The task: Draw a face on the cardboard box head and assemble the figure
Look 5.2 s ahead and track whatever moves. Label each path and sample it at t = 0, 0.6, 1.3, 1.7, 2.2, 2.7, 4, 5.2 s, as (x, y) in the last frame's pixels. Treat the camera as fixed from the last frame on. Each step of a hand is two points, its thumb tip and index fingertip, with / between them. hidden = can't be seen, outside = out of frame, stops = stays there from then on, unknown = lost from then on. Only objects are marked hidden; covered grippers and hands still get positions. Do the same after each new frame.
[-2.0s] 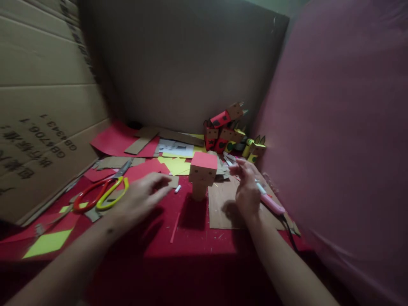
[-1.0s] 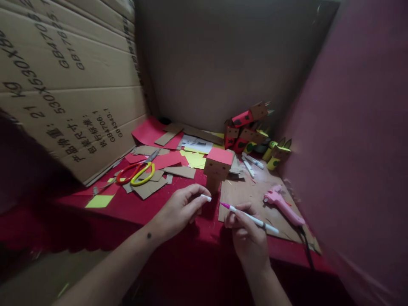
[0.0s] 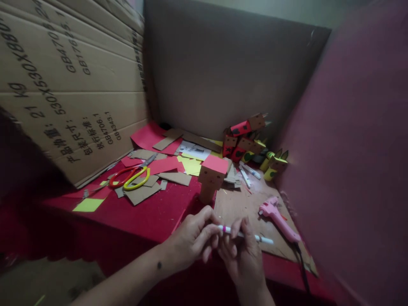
white marker with pink tip: (247, 235) (249, 239) (246, 191) (245, 178) (245, 178) hidden hidden hidden
cardboard figure with red-topped box head: (212, 176) (212, 176) (212, 176) (211, 174) (225, 169) (250, 176) (253, 174) (253, 174)
left hand: (222, 221)/(218, 230) (225, 225)/(219, 235) (191, 189)/(199, 181) (204, 199)/(213, 188) (226, 199)/(229, 190) (245, 199)/(246, 185) (228, 214)/(228, 217) (206, 205)/(203, 212)

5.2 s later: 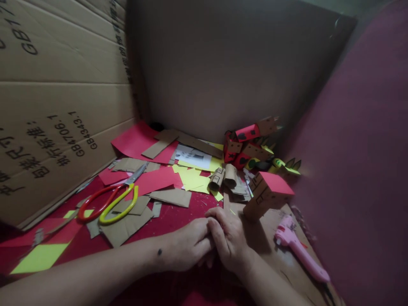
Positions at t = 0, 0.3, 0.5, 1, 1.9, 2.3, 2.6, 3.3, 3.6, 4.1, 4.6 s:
plain cardboard tube: (230, 176) (230, 176) (230, 176) (231, 177) (214, 157) (215, 180) stops
cardboard tube with black print: (217, 179) (217, 179) (217, 179) (217, 179) (217, 179) hidden hidden hidden (198, 175) (199, 182) (199, 181)
left hand: (216, 244)/(214, 257) (223, 226)/(219, 237) (218, 181)/(214, 189) (226, 184)/(232, 165) (201, 152)/(207, 153) (212, 167)/(221, 167) (219, 167)/(220, 167) unknown
right hand: (212, 219)/(204, 223) (223, 216)/(213, 212) (222, 216)/(213, 220) (208, 222)/(212, 239) (204, 224)/(211, 239) stops

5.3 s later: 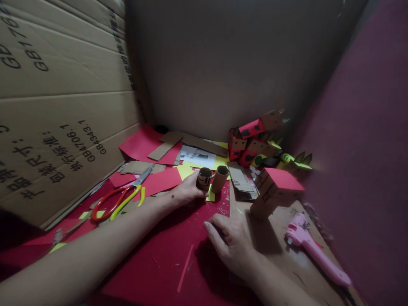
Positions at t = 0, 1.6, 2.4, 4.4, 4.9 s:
cardboard figure with red-topped box head: (276, 190) (276, 190) (225, 206) hidden (231, 211)
plain cardboard tube: (220, 179) (220, 179) (220, 179) (188, 158) (180, 197)
cardboard tube with black print: (203, 181) (203, 183) (172, 217) (143, 238) (143, 238)
left hand: (212, 195)/(210, 179) (211, 195)/(210, 181) (182, 236)/(185, 219) (189, 167)/(192, 156) (176, 209)/(186, 187)

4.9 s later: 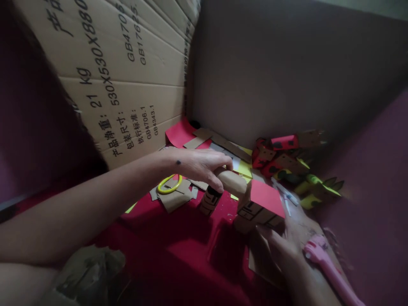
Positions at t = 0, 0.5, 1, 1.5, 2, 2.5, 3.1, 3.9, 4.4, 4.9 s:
plain cardboard tube: (232, 182) (237, 190) (233, 190) (231, 183) (234, 189) (235, 191) (230, 189) (230, 185) (207, 158) hidden
left hand: (222, 191)/(228, 177) (227, 198)/(231, 187) (214, 199)/(230, 188) (216, 194)/(224, 186) (220, 199)/(230, 186) (228, 200)/(234, 184) (228, 183)/(231, 168) (221, 192)/(227, 172) (204, 161)/(206, 141) (187, 189)/(180, 184)

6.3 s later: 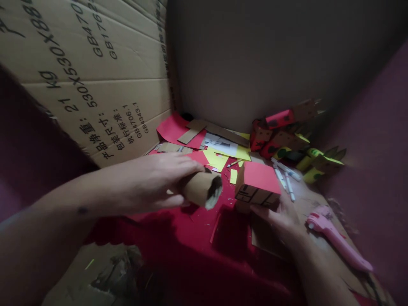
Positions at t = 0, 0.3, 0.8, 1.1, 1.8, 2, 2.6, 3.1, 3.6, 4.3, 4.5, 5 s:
cardboard figure with red-topped box head: (258, 187) (257, 188) (258, 187) (259, 186) (257, 185) (258, 185) (258, 186) (259, 186) (258, 184) (253, 174) stops
plain cardboard tube: (201, 189) (224, 167) (229, 174) (229, 175) (225, 174) (224, 174) (224, 172) (223, 170) (219, 154) (217, 163) stops
left hand: (187, 196)/(203, 184) (212, 175)/(214, 166) (215, 183)/(217, 174) (216, 182)/(222, 174) (229, 165)/(232, 165) (228, 162)/(231, 156) (215, 172)/(220, 156) (214, 171)/(218, 160) (220, 153)/(219, 149) (199, 144)/(201, 145) (206, 187)/(206, 155) (207, 178)/(205, 172)
right hand: (250, 203)/(258, 171) (251, 202)/(258, 173) (251, 202)/(259, 173) (251, 200)/(260, 172) (251, 200)/(260, 172) (250, 201)/(259, 174) (250, 201)/(259, 174) (251, 200)/(260, 173) (251, 198)/(261, 171) (244, 187)/(256, 162) (245, 190)/(255, 164) (295, 186)/(318, 172)

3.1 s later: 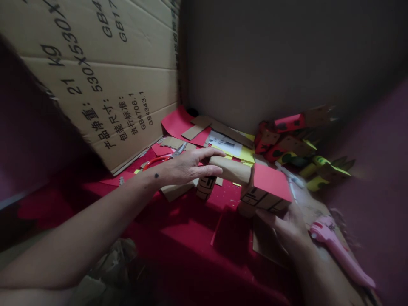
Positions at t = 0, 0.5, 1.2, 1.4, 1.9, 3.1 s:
cardboard figure with red-topped box head: (266, 190) (266, 188) (261, 177) stops
plain cardboard tube: (231, 170) (226, 153) (222, 162) stops
cardboard tube with black print: (205, 188) (205, 188) (205, 188) (207, 180) (207, 178) (227, 235)
left hand: (222, 171)/(225, 159) (228, 152)/(226, 148) (206, 141)/(207, 143) (212, 186)/(212, 153) (213, 177)/(210, 171) (231, 240)/(231, 193)
right hand: (257, 204)/(267, 177) (257, 202)/(268, 175) (249, 189)/(263, 165) (250, 192)/(262, 166) (306, 194)/(332, 182) (213, 243)/(216, 188)

